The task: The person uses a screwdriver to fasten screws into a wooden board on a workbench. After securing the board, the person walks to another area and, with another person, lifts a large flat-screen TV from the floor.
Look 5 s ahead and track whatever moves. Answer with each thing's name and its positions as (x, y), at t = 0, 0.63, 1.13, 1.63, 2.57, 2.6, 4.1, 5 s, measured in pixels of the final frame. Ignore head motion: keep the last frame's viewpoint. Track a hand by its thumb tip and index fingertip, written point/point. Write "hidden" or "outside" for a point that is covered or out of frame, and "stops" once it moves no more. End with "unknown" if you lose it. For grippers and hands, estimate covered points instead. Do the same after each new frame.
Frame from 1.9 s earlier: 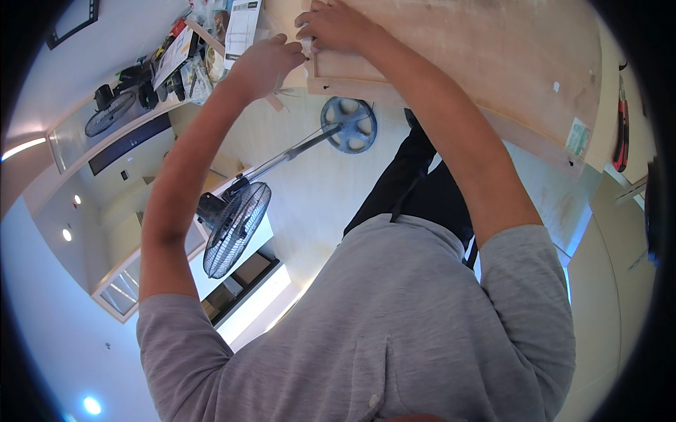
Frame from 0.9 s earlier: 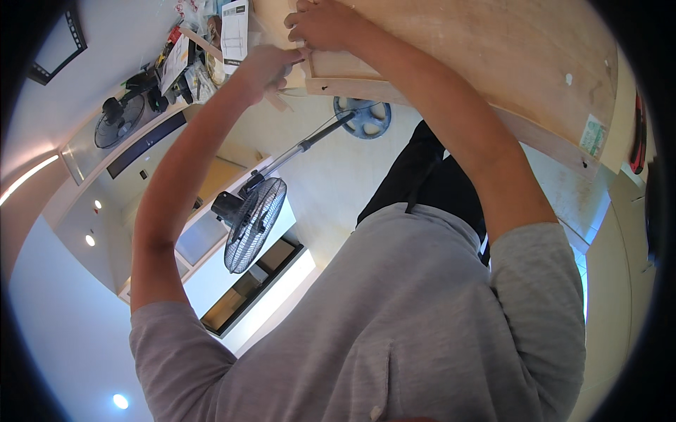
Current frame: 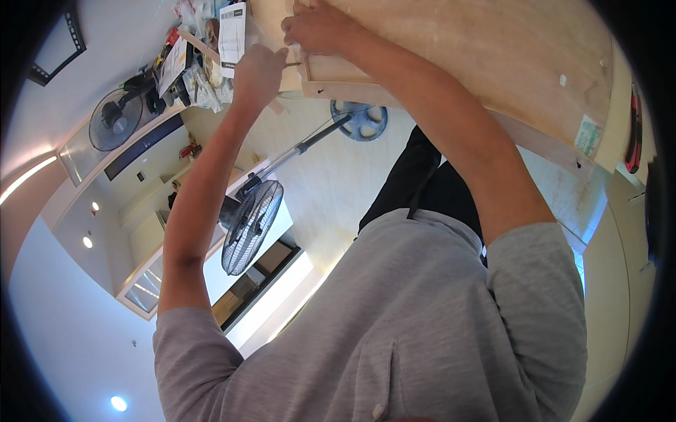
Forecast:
left hand: (286, 63)/(282, 62) (285, 66)/(277, 55) (283, 63)/(277, 54) (280, 64)/(273, 54) (289, 69)/(273, 66) (288, 67)/(274, 67) (288, 59)/(273, 54) (289, 66)/(276, 48)

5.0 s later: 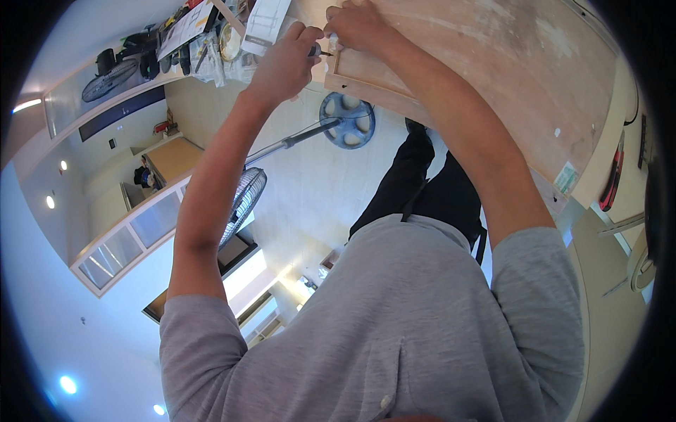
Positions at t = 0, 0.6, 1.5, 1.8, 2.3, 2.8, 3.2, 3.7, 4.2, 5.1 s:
stubby screwdriver: (316, 51) (320, 52) (320, 51) (321, 48) (327, 43) (332, 48) (330, 49) (303, 49) (338, 109) (318, 79)
left hand: (325, 57)/(319, 36) (321, 58)/(320, 40) (329, 52)/(310, 43) (336, 47)/(313, 42) (342, 42)/(322, 30) (339, 46)/(319, 35) (340, 48)/(319, 35) (299, 46)/(299, 46) (342, 111)/(352, 112) (319, 58)/(330, 56)
right hand: (337, 32)/(334, 32) (351, 50)/(335, 41) (339, 60)/(337, 51) (343, 57)/(335, 53) (345, 55)/(339, 49) (341, 55)/(341, 50) (344, 54)/(340, 50) (335, 50)/(317, 42) (350, 108)/(337, 88) (350, 101)/(344, 78)

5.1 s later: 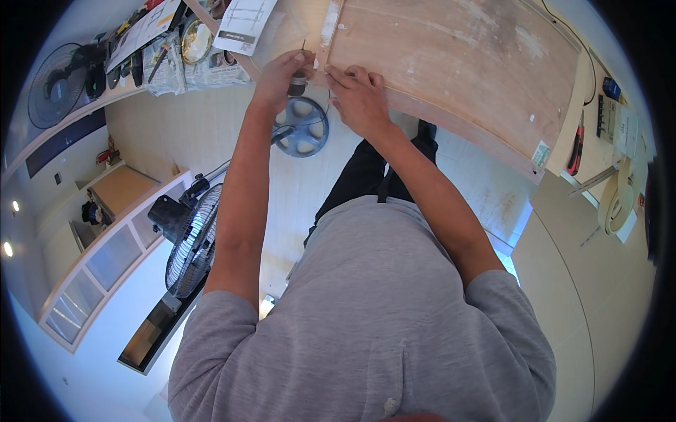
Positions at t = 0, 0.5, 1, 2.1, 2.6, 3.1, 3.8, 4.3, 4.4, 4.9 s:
stubby screwdriver: (299, 78) (300, 78) (299, 69) (312, 60) (313, 58) (318, 57) (315, 57) (312, 57) stops
left hand: (302, 56)/(311, 54) (304, 57)/(311, 55) (300, 71)/(302, 75) (304, 60)/(297, 63) (304, 56)/(297, 58) (306, 54)/(300, 55) (309, 56)/(307, 55) (308, 59)/(298, 56) (310, 62)/(299, 61) (295, 63)/(294, 60)

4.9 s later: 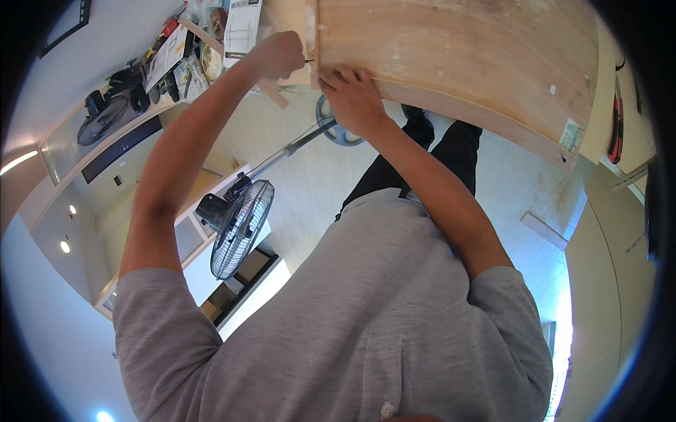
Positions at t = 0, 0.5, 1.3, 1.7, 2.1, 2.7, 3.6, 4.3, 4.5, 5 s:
left hand: (292, 69)/(292, 67) (299, 70)/(298, 69) (299, 65)/(297, 66) (300, 63)/(297, 66) (304, 63)/(299, 67) (308, 65)/(298, 68) (298, 72)/(302, 68) (297, 72)/(293, 67) (306, 67)/(302, 64) (293, 82)/(296, 74)

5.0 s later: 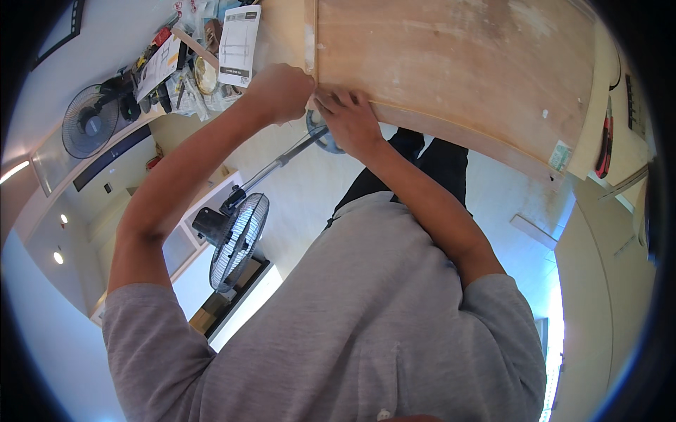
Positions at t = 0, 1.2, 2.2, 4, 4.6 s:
stubby screwdriver: hidden hidden (302, 80) (292, 91) hidden
left hand: (291, 101)/(294, 93) (299, 97)/(296, 87) (297, 86)/(288, 90) (299, 83)/(297, 92) (297, 101)/(291, 90)
right hand: (334, 118)/(320, 101) (311, 64)/(309, 66) (302, 61)/(305, 56) (307, 66)/(309, 61) (314, 63)/(308, 64)

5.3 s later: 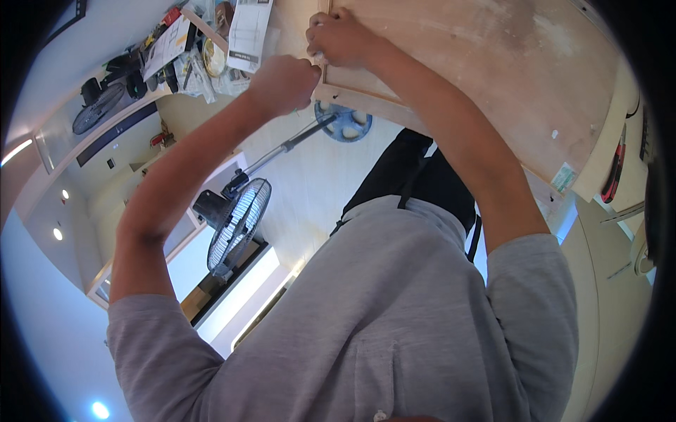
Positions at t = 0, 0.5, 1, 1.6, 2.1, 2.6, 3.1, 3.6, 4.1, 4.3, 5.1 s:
stubby screwdriver: hidden hidden (319, 69) (314, 72) (310, 74) (296, 84) (294, 87) (309, 74) (304, 77) (302, 78) (295, 83)
left hand: (305, 83)/(307, 76) (306, 91)/(309, 77) (296, 95)/(302, 82) (299, 95)/(301, 81) (301, 85)/(304, 72) (309, 79)/(303, 81) (311, 79)/(307, 83) (309, 84)/(306, 72) (298, 92)/(300, 80) (310, 74)/(306, 76) (308, 75)/(301, 84)

